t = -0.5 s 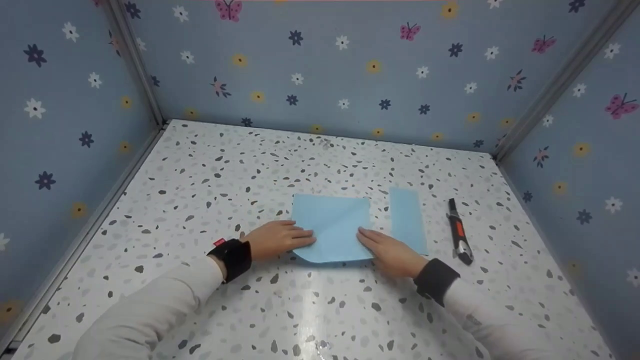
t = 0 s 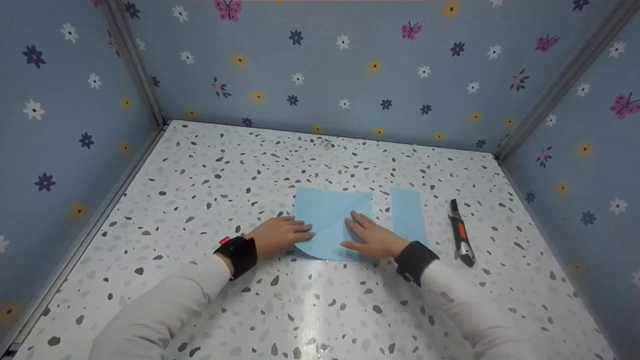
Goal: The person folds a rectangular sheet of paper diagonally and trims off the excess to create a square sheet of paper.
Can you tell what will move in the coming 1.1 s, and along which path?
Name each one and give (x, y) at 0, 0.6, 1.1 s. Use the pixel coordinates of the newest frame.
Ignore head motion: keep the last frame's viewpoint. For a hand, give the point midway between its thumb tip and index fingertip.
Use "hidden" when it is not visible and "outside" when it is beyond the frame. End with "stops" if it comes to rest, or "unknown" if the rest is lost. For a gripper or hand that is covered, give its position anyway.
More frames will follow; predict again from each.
right hand: (339, 227) (331, 215) (332, 215)

